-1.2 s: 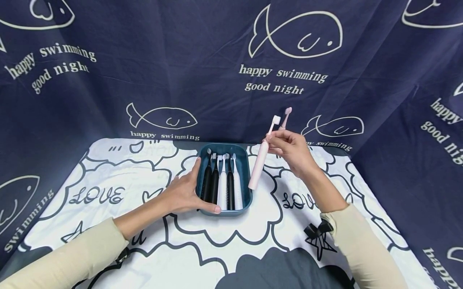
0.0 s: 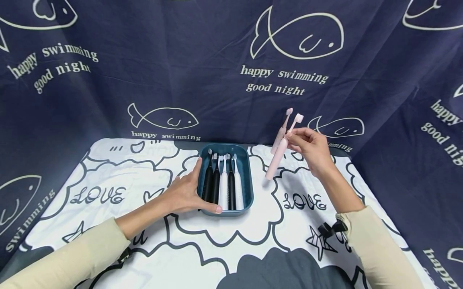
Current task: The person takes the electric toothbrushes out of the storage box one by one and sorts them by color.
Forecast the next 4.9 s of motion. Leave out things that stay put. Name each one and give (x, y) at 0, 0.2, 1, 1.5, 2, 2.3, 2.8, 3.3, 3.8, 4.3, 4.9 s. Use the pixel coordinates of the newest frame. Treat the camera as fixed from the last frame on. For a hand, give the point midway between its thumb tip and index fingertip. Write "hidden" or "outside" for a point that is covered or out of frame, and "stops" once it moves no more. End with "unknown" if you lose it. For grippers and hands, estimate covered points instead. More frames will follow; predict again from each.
pink electric toothbrush: (281, 150) (284, 149) (292, 142) (294, 140) (293, 138) (293, 137) (293, 135) stops
right hand: (293, 134) (295, 134) (303, 130) (304, 128) (304, 126) (304, 125) (303, 123) (302, 123) (301, 123) (302, 124) (307, 129)

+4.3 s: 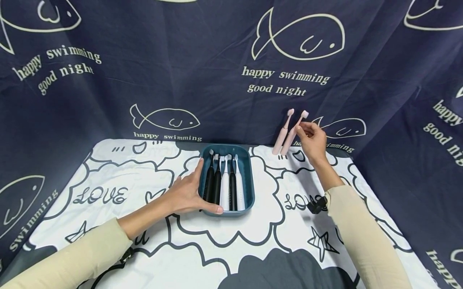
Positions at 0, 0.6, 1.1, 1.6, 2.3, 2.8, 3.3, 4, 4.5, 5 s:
right hand: (303, 124) (308, 130) (308, 136) (301, 143) (290, 146) (281, 147) (269, 148) (254, 150) (243, 153) (235, 156)

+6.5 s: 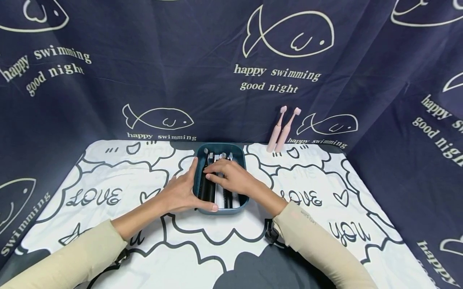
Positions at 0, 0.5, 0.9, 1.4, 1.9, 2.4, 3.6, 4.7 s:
pink electric toothbrush: hidden hidden (207, 181) (207, 181) (205, 183) (205, 184) (209, 171) (216, 161)
black electric toothbrush: (204, 181) (205, 184) (211, 190) (212, 191) (209, 192) (208, 193) (215, 184) (215, 184)
black electric toothbrush: (212, 186) (212, 189) (218, 193) (219, 194) (217, 195) (216, 196) (223, 185) (223, 185)
right hand: (209, 175) (205, 181) (209, 180) (214, 179) (211, 177) (208, 180) (213, 163) (225, 152)

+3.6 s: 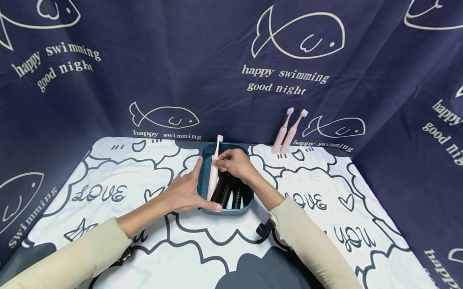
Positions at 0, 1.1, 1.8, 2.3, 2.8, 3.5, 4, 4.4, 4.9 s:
pink electric toothbrush: (214, 171) (221, 161) (232, 156) (241, 153) (249, 150) (261, 146) (274, 143) (278, 142) (282, 142)
right hand: (219, 163) (230, 152) (244, 147) (253, 144) (261, 142) (273, 138) (285, 136) (289, 136) (293, 136)

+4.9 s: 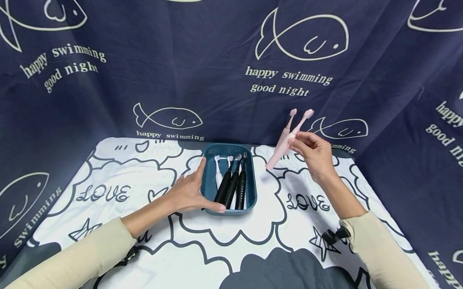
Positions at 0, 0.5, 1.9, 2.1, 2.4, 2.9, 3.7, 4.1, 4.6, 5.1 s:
right hand: (296, 138) (299, 136) (298, 137) (298, 137) (298, 137) (299, 137) (298, 137) (299, 140) (300, 145) (296, 149)

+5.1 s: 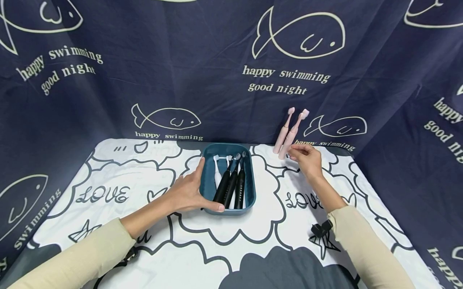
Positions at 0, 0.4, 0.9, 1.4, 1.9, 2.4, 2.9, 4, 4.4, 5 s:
right hand: (295, 148) (289, 151) (281, 151) (274, 155) (263, 159) (255, 162) (251, 164) (245, 173) (244, 173) (245, 166)

